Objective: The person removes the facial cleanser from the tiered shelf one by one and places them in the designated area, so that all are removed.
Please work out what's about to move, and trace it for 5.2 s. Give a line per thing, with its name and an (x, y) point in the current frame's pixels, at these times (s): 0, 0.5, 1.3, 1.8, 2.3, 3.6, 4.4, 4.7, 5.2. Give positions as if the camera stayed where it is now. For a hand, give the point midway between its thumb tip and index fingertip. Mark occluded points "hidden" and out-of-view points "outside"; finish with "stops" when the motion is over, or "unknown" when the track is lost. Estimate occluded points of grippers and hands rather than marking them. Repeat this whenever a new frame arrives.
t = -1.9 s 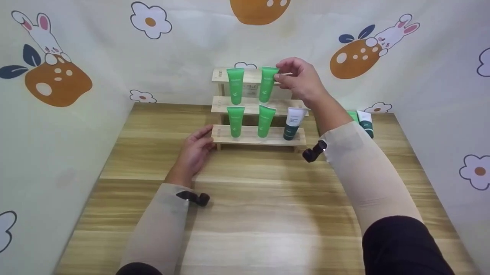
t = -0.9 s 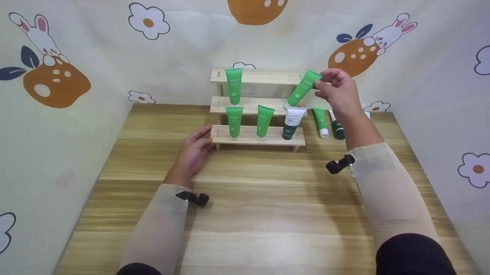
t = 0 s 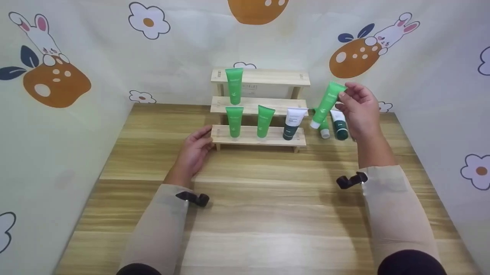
green facial cleanser tube: (326, 105) (320, 129) (318, 141) (317, 149) (315, 154) stops
right hand: (338, 91) (327, 114) (323, 124) (318, 130) (316, 135) (317, 135) (318, 131) (320, 122) (315, 99)

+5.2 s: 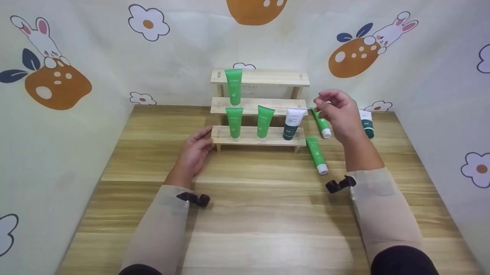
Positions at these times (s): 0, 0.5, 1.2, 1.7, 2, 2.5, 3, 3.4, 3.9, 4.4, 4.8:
green facial cleanser tube: (234, 88) (234, 88) (234, 88) (234, 88) (235, 88) (257, 82) (291, 84) (307, 90) (323, 99) (333, 122) (337, 137)
right hand: (314, 99) (286, 78) (247, 69) (235, 72) (236, 76) (262, 67) (298, 68) (316, 74) (332, 81) (340, 105) (341, 120)

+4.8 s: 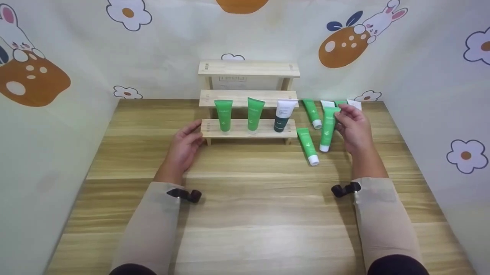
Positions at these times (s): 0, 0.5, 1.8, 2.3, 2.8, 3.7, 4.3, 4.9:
green facial cleanser tube: (328, 128) (326, 141) (323, 147) stops
right hand: (332, 111) (327, 123) (326, 128) (325, 123) (315, 116) (298, 105) (287, 105) (296, 105)

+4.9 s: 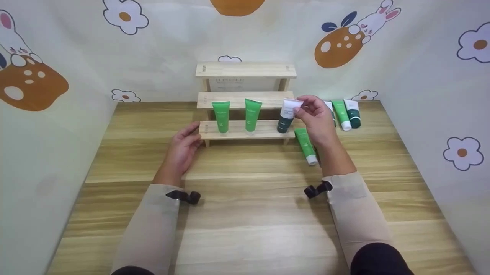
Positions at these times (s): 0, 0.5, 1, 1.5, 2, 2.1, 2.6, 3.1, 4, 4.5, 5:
white and dark green cleanser tube: (287, 115) (300, 117) (321, 119) (336, 126) (341, 133) (341, 134) (341, 137) (338, 143) (335, 147) stops
right hand: (293, 105) (306, 104) (327, 106) (343, 111) (346, 116) (346, 117) (346, 120) (340, 125) (339, 128) (340, 127) (342, 123)

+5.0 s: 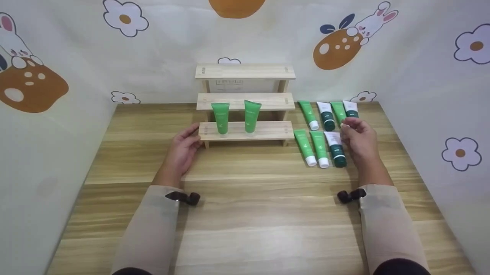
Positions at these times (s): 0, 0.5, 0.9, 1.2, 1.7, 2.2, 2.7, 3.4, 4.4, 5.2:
green facial cleanser tube: (251, 118) (251, 118) (251, 118) (251, 118) (251, 118) (251, 118) (254, 119) (278, 120) (330, 124) (353, 134)
right hand: (341, 125) (324, 118) (295, 119) (280, 118) (263, 110) (255, 109) (259, 109) (283, 107) (338, 110) (360, 117)

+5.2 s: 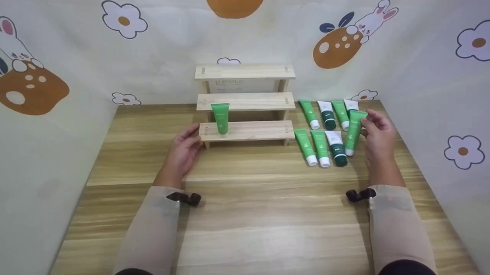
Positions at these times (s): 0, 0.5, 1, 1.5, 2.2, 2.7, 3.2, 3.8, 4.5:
green facial cleanser tube: (354, 133) (354, 142) (352, 146) stops
right hand: (361, 116) (359, 121) (352, 125) (349, 127) (354, 123) (329, 118) (293, 116) (260, 117) (228, 111)

